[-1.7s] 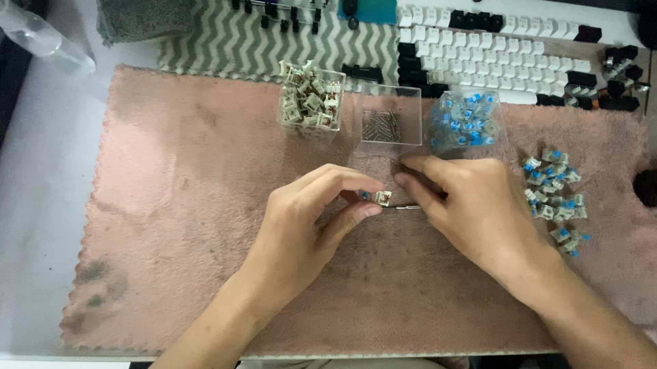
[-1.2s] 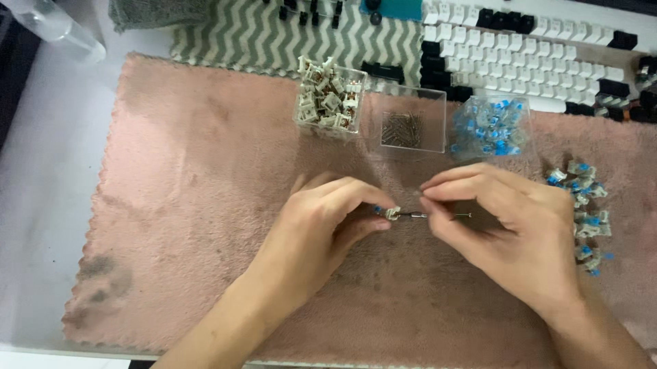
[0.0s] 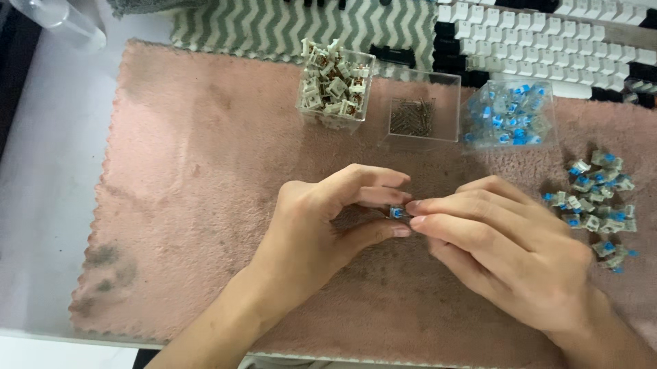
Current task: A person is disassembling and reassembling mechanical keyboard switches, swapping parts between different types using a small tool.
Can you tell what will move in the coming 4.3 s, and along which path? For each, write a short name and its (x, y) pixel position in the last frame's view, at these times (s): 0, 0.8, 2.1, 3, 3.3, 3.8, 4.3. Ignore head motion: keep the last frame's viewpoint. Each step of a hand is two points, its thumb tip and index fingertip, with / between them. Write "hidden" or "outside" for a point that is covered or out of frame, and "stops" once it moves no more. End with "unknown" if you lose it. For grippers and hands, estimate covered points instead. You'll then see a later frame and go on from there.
clear switch top with blue stem: (396, 212) (394, 180) (409, 218) (415, 221) (413, 224) (414, 228) (416, 233)
white switch bottom housing: hidden (395, 216) (466, 210) (460, 219) (447, 221) (450, 221) (438, 229)
small metal spring: (408, 213) (406, 177) (429, 220) (435, 222) (433, 225) (435, 223) (428, 229)
left hand: (409, 235)/(401, 184) (399, 204)/(397, 171) (418, 243)/(418, 206) (422, 247)/(422, 213) (423, 252)/(422, 215) (425, 256)/(423, 218) (426, 256)/(426, 225)
right hand: (427, 232)/(418, 220) (401, 237)/(388, 202) (474, 223)/(466, 199) (461, 238)/(483, 223) (465, 244)/(461, 228) (456, 242)/(494, 213) (445, 251)/(477, 215)

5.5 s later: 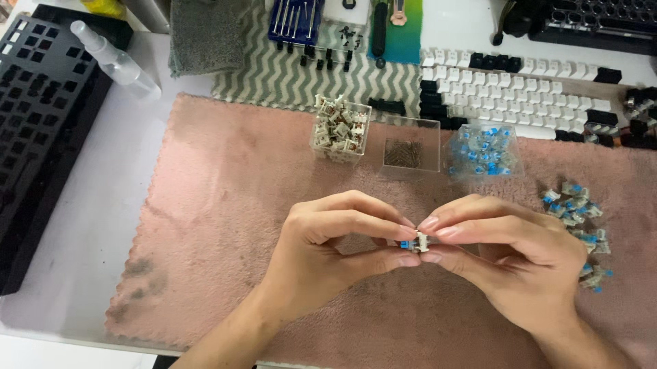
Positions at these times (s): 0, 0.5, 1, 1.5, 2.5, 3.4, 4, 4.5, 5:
clear switch top with blue stem: (408, 244) (407, 234) (413, 238) (410, 232) (410, 237) (408, 235) stops
left hand: (415, 265)/(412, 237) (410, 251)/(413, 226) (404, 248)/(417, 228) (410, 242)/(408, 228) (408, 246)/(411, 231) (409, 254)/(409, 241) (404, 238)/(417, 223) (411, 245)/(415, 225) (411, 273)/(411, 250)
right hand: (427, 260)/(444, 239) (427, 246)/(428, 229) (430, 244)/(430, 226) (430, 240)/(427, 225) (432, 239)/(430, 231) (428, 240)/(426, 230) (419, 240)/(432, 226) (431, 238)/(431, 225) (438, 257)/(423, 249)

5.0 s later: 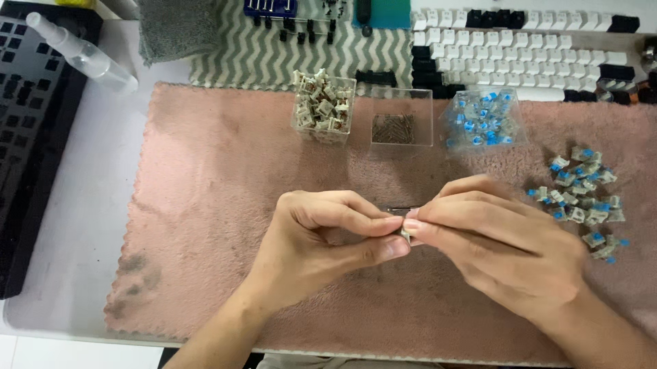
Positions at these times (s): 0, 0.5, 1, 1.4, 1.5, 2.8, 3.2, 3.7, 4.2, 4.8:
clear switch top with blue stem: (394, 212) (391, 212) (401, 214) (410, 228) (406, 231) (408, 236) (408, 235) (411, 235) (411, 245) (411, 236)
white switch bottom housing: (407, 235) (403, 214) (411, 210) (412, 218) (409, 221) (411, 225) (409, 224) (411, 225) (411, 235) (406, 226)
left hand: (400, 256)/(398, 232) (398, 226)/(385, 179) (397, 228)/(399, 211) (396, 228)/(402, 213) (392, 226)/(399, 215) (388, 223)/(392, 214) (389, 226)/(395, 221) (403, 236)/(401, 224) (403, 246)/(402, 237) (400, 244)/(403, 200)
right hand: (427, 238)/(412, 230) (435, 207)/(432, 182) (417, 229)/(416, 207) (429, 221)/(429, 202) (426, 226)/(426, 212) (427, 229)/(416, 214) (427, 229)/(425, 217) (421, 237)/(423, 222) (420, 242)/(424, 230) (421, 229)/(426, 220)

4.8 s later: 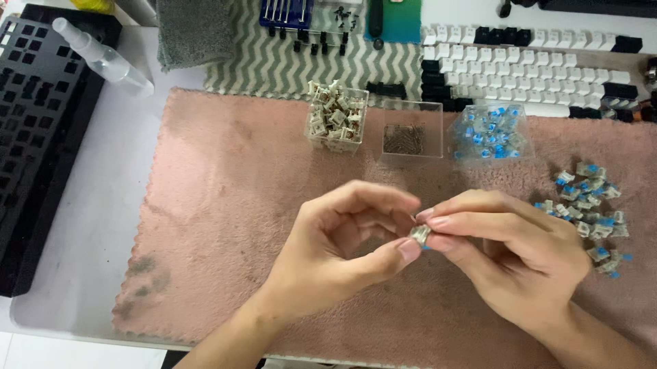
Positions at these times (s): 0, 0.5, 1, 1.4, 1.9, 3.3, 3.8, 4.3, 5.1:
clear switch top with blue stem: (423, 244) (422, 235) (426, 225) (517, 248) hidden hidden hidden hidden hidden
white switch bottom housing: (419, 235) (414, 230) (418, 225) (505, 247) hidden hidden hidden hidden hidden
left hand: (414, 252)/(416, 209) (409, 249)/(418, 226) (419, 239)/(415, 222) (438, 261)/(440, 245) (427, 251)/(437, 252) unknown
right hand: (433, 238)/(438, 230) (431, 232)/(436, 216) (439, 216)/(421, 212) (510, 257)/(515, 245) outside (512, 127)/(500, 124) (492, 132)/(491, 137) (521, 144)/(521, 161) (512, 169)/(502, 162)

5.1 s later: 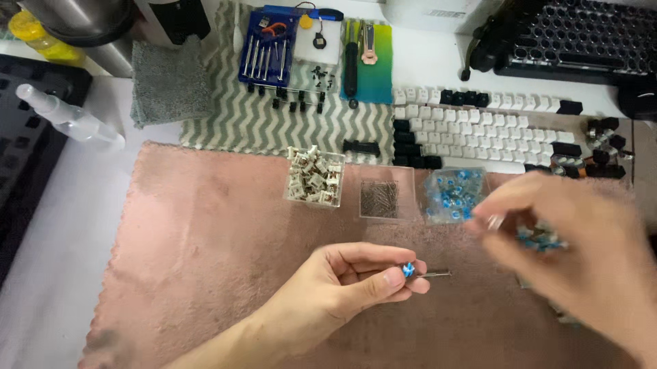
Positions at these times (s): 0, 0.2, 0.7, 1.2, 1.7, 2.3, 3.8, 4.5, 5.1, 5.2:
clear switch top with blue stem: (409, 270) (404, 268) (408, 274) (405, 273) (403, 274) (408, 277) (404, 268) (403, 264) (405, 271) (400, 280)
small metal spring: hidden hidden hidden hidden hidden hidden (405, 191) (414, 231) (421, 267) (429, 271)
left hand: (399, 278)/(417, 263) (396, 275)/(414, 259) (398, 282)/(416, 251) (396, 280)/(411, 251) (398, 284)/(407, 259) (400, 290)/(415, 263) (397, 281)/(413, 258) (393, 273)/(410, 252) (397, 274)/(418, 257) (398, 282)/(415, 274)
right hand: (477, 232)/(468, 228) (483, 208)/(482, 191) (435, 275)/(415, 248) (427, 280)/(412, 270) (414, 285)/(409, 274) (454, 228)/(444, 198) (411, 199)/(406, 191) (427, 196)/(397, 172) (432, 273)/(422, 255) (429, 281)/(432, 263)

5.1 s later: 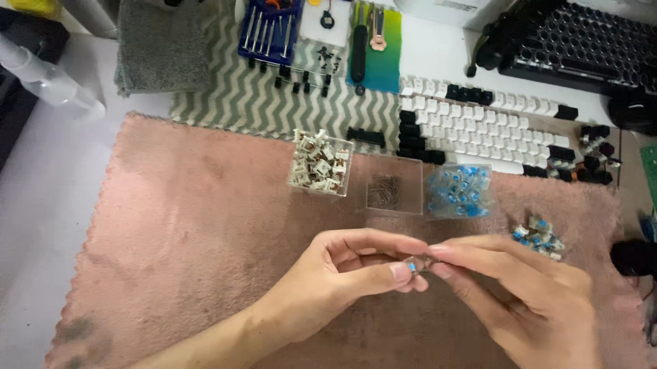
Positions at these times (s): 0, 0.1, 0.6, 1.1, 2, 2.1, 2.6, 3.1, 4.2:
small metal spring: (429, 262) (437, 267) (443, 272) (448, 277) (448, 268) (435, 269) (436, 272) (424, 275) (425, 272)
left hand: (406, 269)/(425, 252) (404, 277)/(423, 269) (417, 290)/(419, 285) (418, 282)/(420, 295) (404, 269)/(421, 243) (405, 274)/(422, 253) (408, 283)/(421, 260) (408, 283)/(421, 260) (402, 278)/(423, 254)
right hand: (439, 270)/(431, 250) (436, 278)/(442, 260) (434, 296)/(429, 279) (450, 285)/(455, 275) (457, 281)/(454, 277) (453, 281)/(445, 276) (436, 284)/(449, 261) (440, 284)/(436, 276) (334, 180)/(328, 166)

